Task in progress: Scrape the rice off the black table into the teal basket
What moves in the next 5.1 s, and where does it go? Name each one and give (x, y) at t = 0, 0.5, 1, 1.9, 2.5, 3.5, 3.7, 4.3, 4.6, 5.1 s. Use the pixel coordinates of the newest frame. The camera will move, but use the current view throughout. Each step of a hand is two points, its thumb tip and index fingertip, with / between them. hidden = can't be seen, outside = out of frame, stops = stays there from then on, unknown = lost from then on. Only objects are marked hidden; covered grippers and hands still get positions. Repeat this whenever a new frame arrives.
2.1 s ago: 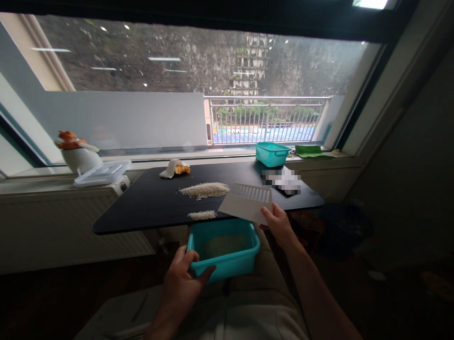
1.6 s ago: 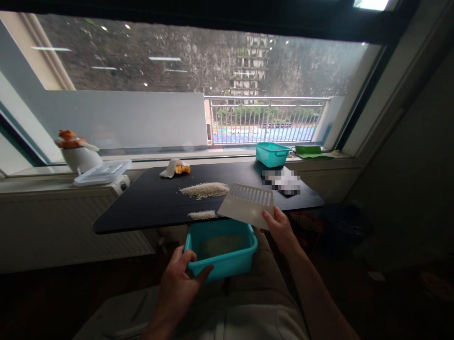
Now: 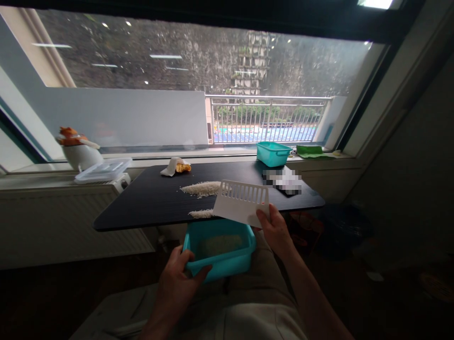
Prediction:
teal plastic basket: (219, 249) (218, 249) (215, 249) (214, 249) (214, 249) (213, 249) (214, 249) (213, 250) (212, 249) (207, 251)
white slotted plastic scraper: (243, 203) (237, 203) (232, 203) (237, 204) (235, 201) (231, 201) (231, 201) (233, 201) (227, 199) (223, 200)
small pile of white rice: (202, 213) (200, 214) (196, 215) (199, 214) (197, 214) (196, 214) stops
left hand: (207, 263)/(194, 268) (205, 264)/(193, 267) (203, 263)/(191, 266) (202, 263)/(190, 266) (203, 263)/(190, 267) (202, 263)/(189, 266) (202, 262)/(189, 266) (201, 262)/(189, 267) (201, 263)/(188, 268) (195, 262)/(183, 267)
right hand: (257, 209)/(258, 209) (253, 209)/(253, 209) (247, 209)/(246, 207) (251, 209)/(251, 208) (249, 207)/(249, 206) (246, 206)/(246, 204) (246, 205)/(245, 204) (248, 206)/(247, 205) (241, 205)/(241, 202) (237, 204)/(236, 202)

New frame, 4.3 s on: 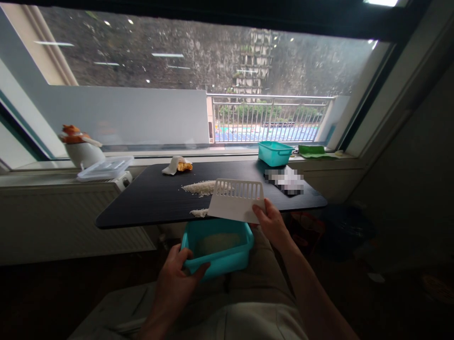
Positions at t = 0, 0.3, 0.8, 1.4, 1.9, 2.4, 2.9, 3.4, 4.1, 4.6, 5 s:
white slotted plastic scraper: (238, 200) (231, 198) (227, 199) (246, 200) (245, 201) (244, 197) (244, 202) (241, 197) (242, 202) (242, 198) (242, 197)
left hand: (206, 261)/(193, 265) (205, 262)/(192, 266) (200, 261)/(187, 265) (198, 264)/(186, 268) (200, 267)/(188, 270) stops
right hand: (252, 205)/(251, 204) (246, 204)/(245, 201) (242, 203)/(241, 201) (261, 205)/(261, 202) (258, 206)/(258, 203) (256, 202)/(256, 200) (258, 207)/(258, 203) (256, 203)/(255, 199) (256, 206)/(254, 203) (255, 202)/(254, 199) (255, 202)/(254, 199)

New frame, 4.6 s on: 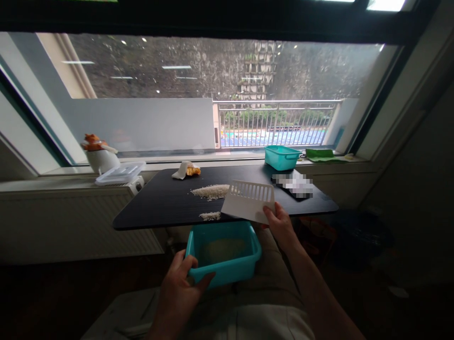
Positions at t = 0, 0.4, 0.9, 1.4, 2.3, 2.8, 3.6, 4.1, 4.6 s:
right hand: (263, 206)/(262, 202) (263, 206)/(262, 203) (263, 211)/(261, 206) (259, 206)/(257, 203) (260, 211)/(259, 208) (259, 210)/(258, 206) (256, 204)/(256, 202) (254, 202)/(252, 201) (253, 203)/(252, 201)

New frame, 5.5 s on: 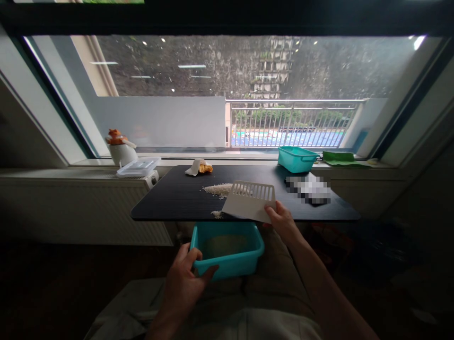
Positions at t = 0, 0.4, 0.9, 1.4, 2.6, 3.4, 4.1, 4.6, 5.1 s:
teal plastic basket: (226, 249) (227, 250) (226, 250) (225, 250) (225, 250) (216, 249) (233, 255) (233, 253) (237, 255)
white slotted plastic scraper: (250, 202) (249, 200) (248, 200) (246, 204) (239, 200) (227, 202) (243, 182) (236, 187) (245, 185)
large pile of white rice: (220, 190) (220, 190) (220, 190) (220, 190) (220, 190) (220, 190) (228, 192) (229, 194) (228, 198)
left hand: (214, 265)/(201, 267) (214, 264)/(203, 266) (215, 263)/(203, 265) (214, 263)/(201, 266) (214, 264)/(202, 266) (201, 260)/(191, 262) (218, 267)/(209, 268) stops
right hand: (261, 203)/(261, 201) (260, 201)/(259, 199) (260, 201)/(259, 199) (259, 204)/(258, 202) (252, 201)/(251, 198) (242, 204)/(241, 203) (255, 179)/(253, 175) (247, 185)/(245, 181) (262, 187)/(260, 182)

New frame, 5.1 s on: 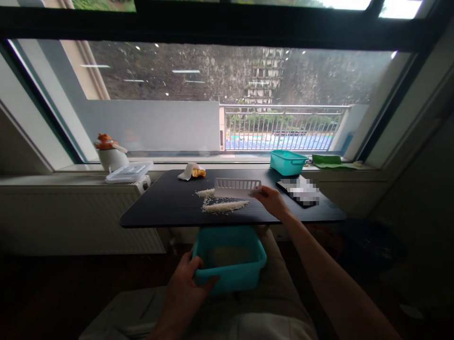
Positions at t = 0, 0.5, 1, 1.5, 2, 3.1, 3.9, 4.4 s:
white slotted plastic scraper: (237, 189) (276, 195) (275, 215) (277, 202) (273, 196) (276, 208) (271, 209) (266, 209)
left hand: (213, 273)/(203, 274) (222, 277)/(208, 279) (222, 272)/(211, 273) (219, 273)/(208, 275) stops
right hand: (254, 190)/(252, 186) (284, 199)/(286, 195) (292, 222)/(289, 218) (285, 207)/(285, 204) (284, 202)/(284, 199) (293, 220)/(291, 217) (288, 218)/(285, 216) (285, 218)/(281, 216)

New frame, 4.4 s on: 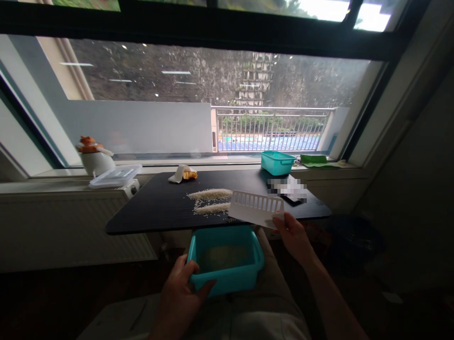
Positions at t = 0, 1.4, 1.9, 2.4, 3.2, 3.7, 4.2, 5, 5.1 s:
teal plastic basket: (225, 261) (221, 258) (220, 259) (218, 258) (215, 258) (215, 258) (215, 258) (220, 260) (220, 260)
white slotted plastic scraper: (256, 209) (250, 206) (243, 209) (244, 214) (234, 204) (238, 211) (235, 213) (257, 207) (255, 209)
large pile of white rice: (212, 202) (209, 203) (207, 203) (209, 202) (202, 203) (205, 202) (208, 200) (213, 202) (212, 202)
left hand: (211, 277)/(199, 279) (207, 275)/(195, 278) (207, 275)/(194, 278) (205, 273)/(193, 275) (202, 271)/(191, 274) (202, 272)/(190, 274) (202, 272)/(190, 275) (206, 274)/(194, 278) (207, 275)/(195, 278)
right hand: (274, 217)/(271, 215) (266, 215)/(264, 213) (259, 216)/(257, 213) (264, 220)/(261, 217) (250, 210)/(249, 209) (256, 216)/(252, 214) (254, 217)/(250, 216) (273, 215)/(270, 214) (273, 217)/(270, 215)

